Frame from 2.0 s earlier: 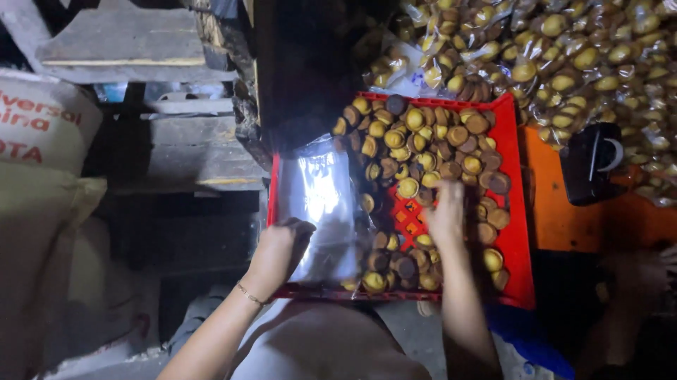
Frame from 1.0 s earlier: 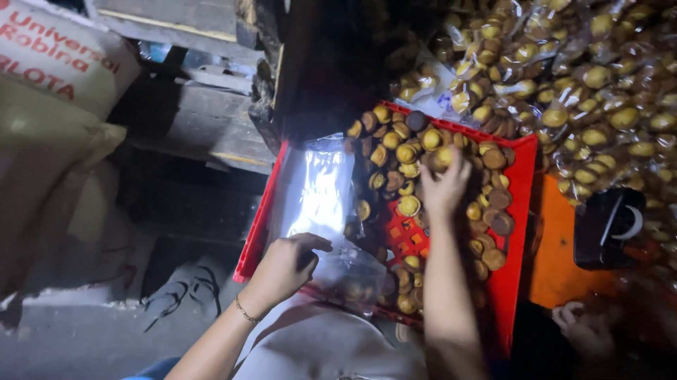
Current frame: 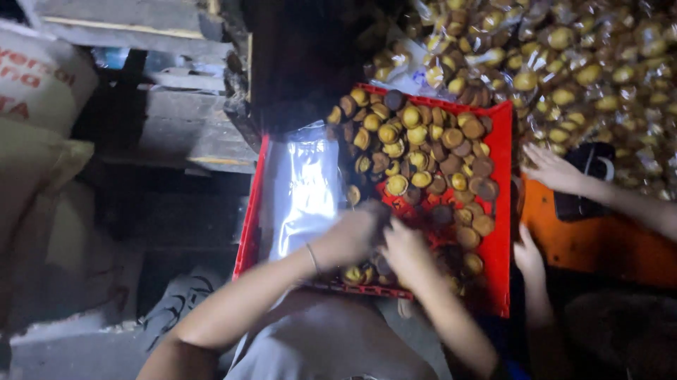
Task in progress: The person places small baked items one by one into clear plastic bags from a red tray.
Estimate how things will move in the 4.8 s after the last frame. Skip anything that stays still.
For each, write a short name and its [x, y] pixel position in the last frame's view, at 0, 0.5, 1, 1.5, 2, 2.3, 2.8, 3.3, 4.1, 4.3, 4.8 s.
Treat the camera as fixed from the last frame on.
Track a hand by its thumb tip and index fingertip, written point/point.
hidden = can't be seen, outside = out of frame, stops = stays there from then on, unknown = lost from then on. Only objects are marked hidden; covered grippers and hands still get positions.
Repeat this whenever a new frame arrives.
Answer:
clear plastic bag: [372, 237] [335, 261] [346, 247] [369, 236] [378, 237] [418, 254] [524, 194] hidden hidden hidden hidden
clear plastic bag: hidden hidden hidden hidden hidden hidden [307, 219] [321, 270] [305, 243] [306, 248] [319, 256]
handful of small round baked cakes: hidden hidden hidden hidden hidden hidden hidden hidden [391, 131] [392, 128] [421, 111]
left hand: [385, 244]/[385, 228] [313, 277]/[355, 249] [325, 263]/[339, 237] [356, 251]/[368, 219] [383, 252]/[388, 211] [372, 269]/[381, 260] [325, 299]/[308, 260] [317, 264]/[313, 276] [282, 236]/[291, 223] [284, 245]/[294, 231] [297, 252]/[311, 239]
right hand: [382, 250]/[384, 233] [352, 283]/[353, 284] [387, 251]/[395, 223] [387, 191]/[404, 174] [383, 245]/[383, 227] [433, 251]/[431, 234] [521, 193]/[527, 186] [339, 215]/[333, 212] [385, 143]/[389, 122] [387, 138]/[393, 116] [407, 116]/[425, 92]

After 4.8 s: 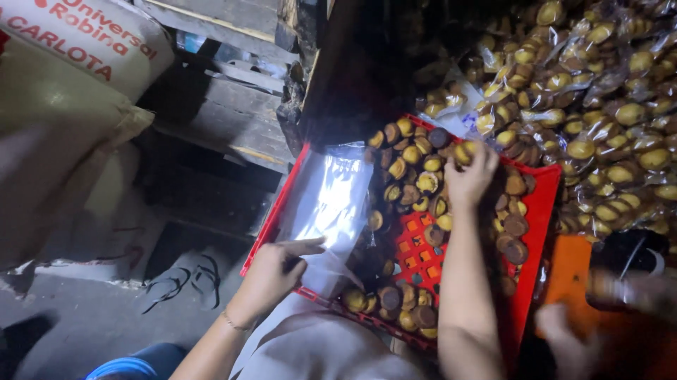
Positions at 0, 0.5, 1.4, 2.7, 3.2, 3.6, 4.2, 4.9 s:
clear plastic bag: [330, 272] [334, 264] [346, 242] [390, 270] [389, 280] [390, 278] [399, 285] [580, 306]
handful of small round baked cakes: [464, 154] [434, 125] hidden hidden hidden hidden hidden hidden
handful of small round baked cakes: hidden hidden hidden [414, 220] [445, 233] [437, 250] [423, 280] hidden
left hand: [310, 263]/[327, 254] [301, 253]/[325, 235] [328, 248]/[352, 224] [382, 275]/[390, 238] [385, 285]/[397, 253] [395, 288]/[404, 260] [399, 296]/[410, 262] outside
right hand: [449, 156]/[473, 138] [434, 143]/[430, 120] [428, 224]/[417, 230] [410, 223]/[421, 216] [442, 230]/[444, 226] [413, 273]/[421, 266] [415, 290]/[437, 261] [612, 298]/[617, 301]

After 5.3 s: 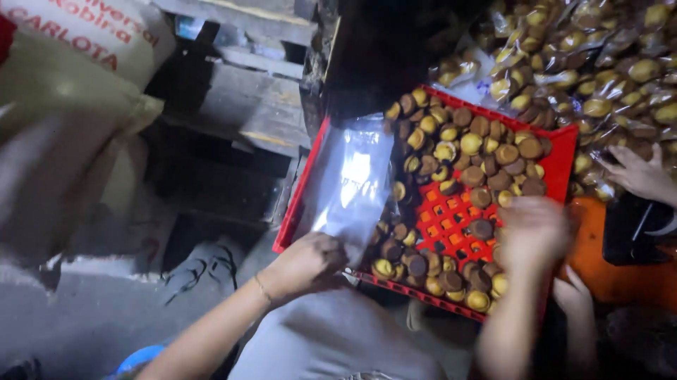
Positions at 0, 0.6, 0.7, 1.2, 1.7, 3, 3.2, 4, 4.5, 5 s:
clear plastic bag: hidden hidden hidden [361, 191] [370, 208] [397, 236] [399, 234] [402, 215] [419, 240] [438, 217]
stack of clear plastic bags: [352, 185] [352, 175] [356, 170] [364, 160] stops
handful of small round baked cakes: hidden hidden hidden hidden hidden [508, 154] [522, 147] [440, 201] hidden hidden
left hand: [349, 271]/[339, 265] [313, 214]/[318, 208] [333, 201]/[337, 191] [357, 174]/[361, 168] [343, 197]/[345, 195] [362, 224]/[372, 224] [365, 221]/[376, 225] [413, 222]/[414, 199] [416, 241]/[431, 221] [431, 232]/[449, 207]
right hand: [516, 200]/[515, 200] [368, 176]/[373, 178] [374, 146]/[380, 142] [368, 174]/[368, 161] [409, 205]/[409, 199] [496, 154]/[527, 152] [511, 152]/[537, 137] [424, 213]/[463, 181] [434, 246]/[431, 229] [500, 205]/[507, 194]

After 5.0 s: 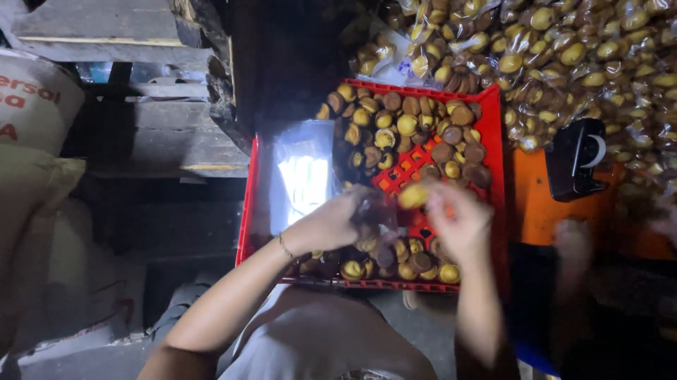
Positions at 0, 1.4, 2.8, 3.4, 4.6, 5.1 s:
clear plastic bag: [376, 222] [406, 226] hidden hidden hidden hidden
clear plastic bag: hidden hidden [322, 209] [361, 253] [355, 245] [382, 229]
handful of small round baked cakes: hidden hidden hidden hidden [420, 193] [367, 208]
left hand: [371, 240]/[385, 208] [408, 241]/[421, 204] [321, 205]/[316, 204] [335, 229]/[332, 238] [332, 234]/[352, 224] [388, 268]/[410, 253]
right hand: [439, 189]/[443, 177] [403, 243]/[408, 238] [408, 195]/[396, 177] [410, 232]/[404, 226] [413, 209]/[416, 192] [365, 237]/[360, 208]

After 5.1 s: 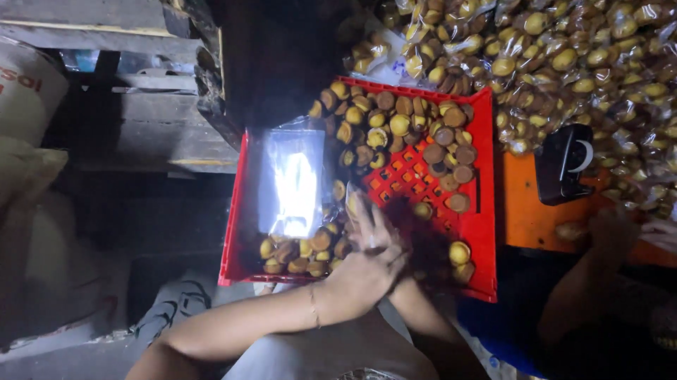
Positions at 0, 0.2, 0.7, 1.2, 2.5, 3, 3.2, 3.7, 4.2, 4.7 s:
clear plastic bag: [368, 227] [357, 257] [342, 280] [329, 265] [512, 171] hidden hidden hidden hidden hidden
clear plastic bag: hidden hidden hidden hidden [301, 197] [348, 257] [363, 279] [303, 239] [300, 257] [349, 260]
handful of small round baked cakes: [354, 206] [332, 240] hidden hidden hidden hidden hidden hidden hidden hidden
handful of small round baked cakes: hidden hidden hidden hidden hidden hidden hidden [405, 203] [393, 225] [464, 189]
left hand: [373, 266]/[396, 252] [356, 293]/[386, 263] [317, 293]/[334, 257] [315, 282]/[329, 250] [298, 213]/[288, 201] [336, 247]/[338, 232] [343, 260]/[337, 270] [282, 236]/[279, 225] [280, 230]/[297, 236] [320, 236]/[339, 232]
right hand: [352, 235]/[347, 206] [354, 283]/[346, 254] [388, 241]/[384, 225] [380, 243]/[372, 239] [503, 173]/[504, 172] [356, 228]/[351, 234] [380, 227]/[372, 226] [404, 212]/[412, 195] [388, 240]/[400, 212] [451, 199]/[486, 176]

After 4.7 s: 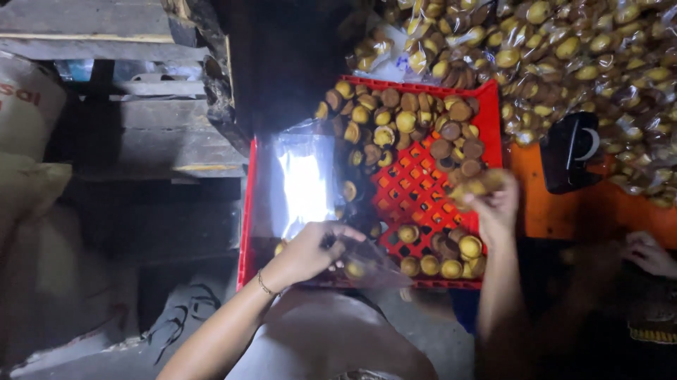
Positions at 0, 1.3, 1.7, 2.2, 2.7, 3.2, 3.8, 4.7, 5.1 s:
clear plastic bag: [370, 266] [348, 274] [317, 273] [321, 270] [345, 266] [375, 278] [494, 232] [506, 186] [506, 186]
clear plastic bag: hidden hidden hidden hidden hidden hidden [301, 193] [301, 234] [301, 226]
left hand: [340, 244]/[359, 238] [328, 302]/[354, 265] [313, 291]/[328, 249] [319, 289]/[332, 256] [324, 286]/[345, 248] [356, 283]/[386, 236] [320, 235]/[310, 217] [294, 219]/[299, 210] [280, 223]/[288, 216]
right hand: [463, 197]/[497, 173] [380, 259]/[385, 261] [334, 277]/[332, 274] [334, 278]/[337, 272] [375, 275]/[365, 254] [395, 266]/[393, 253] [518, 223]/[516, 216] [309, 199]/[308, 195] [378, 200]/[374, 187]

